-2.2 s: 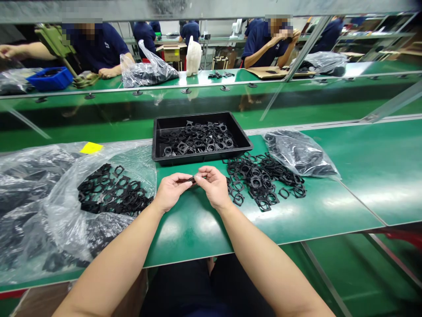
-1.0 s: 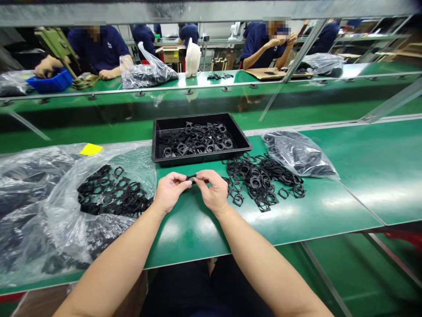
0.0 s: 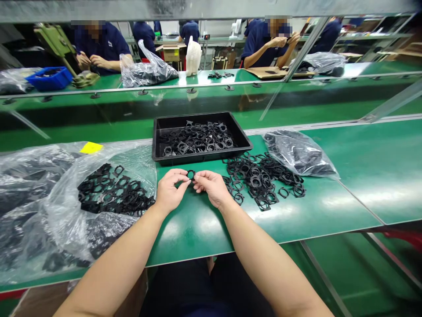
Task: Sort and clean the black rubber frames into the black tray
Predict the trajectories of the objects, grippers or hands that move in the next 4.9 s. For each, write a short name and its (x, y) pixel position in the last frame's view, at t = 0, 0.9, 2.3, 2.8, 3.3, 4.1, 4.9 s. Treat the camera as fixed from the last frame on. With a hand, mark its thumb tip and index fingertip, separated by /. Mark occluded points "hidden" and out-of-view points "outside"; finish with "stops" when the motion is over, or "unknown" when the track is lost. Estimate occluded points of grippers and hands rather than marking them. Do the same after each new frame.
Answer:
black rubber square frame: hidden hidden hidden hidden (143, 188) (176, 179) (181, 179)
left hand: (188, 181)/(188, 180) (188, 182)/(182, 173) (187, 182)/(184, 176) unknown
right hand: (193, 177)/(195, 177) (191, 181)/(193, 180) (189, 171)/(187, 168) (190, 174)/(186, 171) (193, 172)/(191, 168) (193, 172)/(194, 169) (186, 177)/(187, 173)

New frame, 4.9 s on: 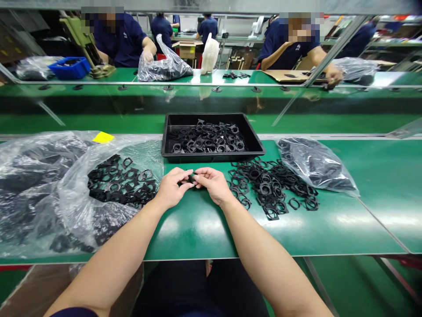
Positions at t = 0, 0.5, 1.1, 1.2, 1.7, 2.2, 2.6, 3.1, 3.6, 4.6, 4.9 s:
left hand: (192, 183)/(194, 171) (193, 182)/(194, 170) (192, 182)/(191, 168) (193, 184)/(193, 170) (194, 183)/(193, 170) (193, 179)/(188, 167) (190, 174)/(190, 173) (189, 174)/(187, 176) stops

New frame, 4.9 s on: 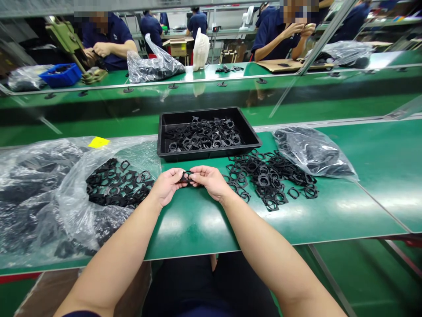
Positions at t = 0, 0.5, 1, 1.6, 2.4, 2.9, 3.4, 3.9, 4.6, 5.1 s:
left hand: (184, 171)/(184, 172) (186, 170)/(191, 174) (187, 172)/(191, 175) (189, 175)/(192, 177) (188, 173)/(192, 168) (188, 175)/(194, 169) (190, 173)/(191, 172) (188, 170)/(189, 170) (186, 173)/(187, 172) (190, 176)/(194, 168)

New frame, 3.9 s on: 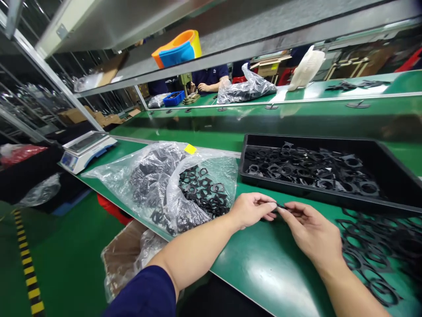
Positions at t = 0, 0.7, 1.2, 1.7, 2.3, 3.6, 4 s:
black rubber ring frame: (278, 209) (278, 208) (279, 207) (283, 208) (285, 213) (282, 212) (278, 207)
left hand: (281, 205)/(276, 203) (280, 208)/(274, 206) (279, 212)/(282, 204) (282, 212)/(283, 205) (283, 215)/(282, 208) stops

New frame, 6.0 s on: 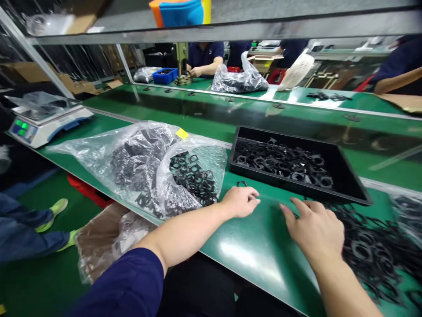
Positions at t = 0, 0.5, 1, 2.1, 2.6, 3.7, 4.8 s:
black rubber square frame: hidden (195, 179) (243, 143) (248, 195) (252, 194) (263, 199) (266, 202)
left hand: (258, 200)/(258, 196) (255, 201)/(256, 198) (256, 200)/(257, 199) (255, 202)/(249, 196) (267, 203)/(259, 191) (267, 206)/(266, 192) (272, 212)/(272, 198)
right hand: (282, 202)/(287, 198) (196, 184)/(194, 178) (239, 150)/(240, 140) unknown

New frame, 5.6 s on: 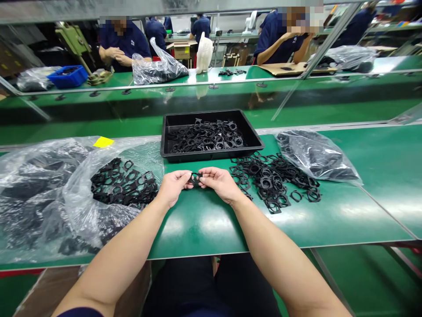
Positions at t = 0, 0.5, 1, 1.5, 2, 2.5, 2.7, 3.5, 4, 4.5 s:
left hand: (193, 173)/(193, 173) (192, 173)/(192, 178) (194, 174)/(194, 172) (194, 174)/(198, 176) (196, 177)/(200, 179) (194, 177)/(196, 168) (194, 178)/(196, 169) (196, 179)/(198, 175) (196, 177)/(197, 176) (197, 179)/(195, 170)
right hand: (200, 180)/(199, 172) (198, 180)/(198, 173) (201, 178)/(201, 177) (199, 178)/(200, 178) (202, 179)/(201, 181) (203, 173)/(205, 170) (201, 176)/(202, 177) (200, 175)/(200, 178) (201, 174)/(201, 177) (200, 176)/(202, 173)

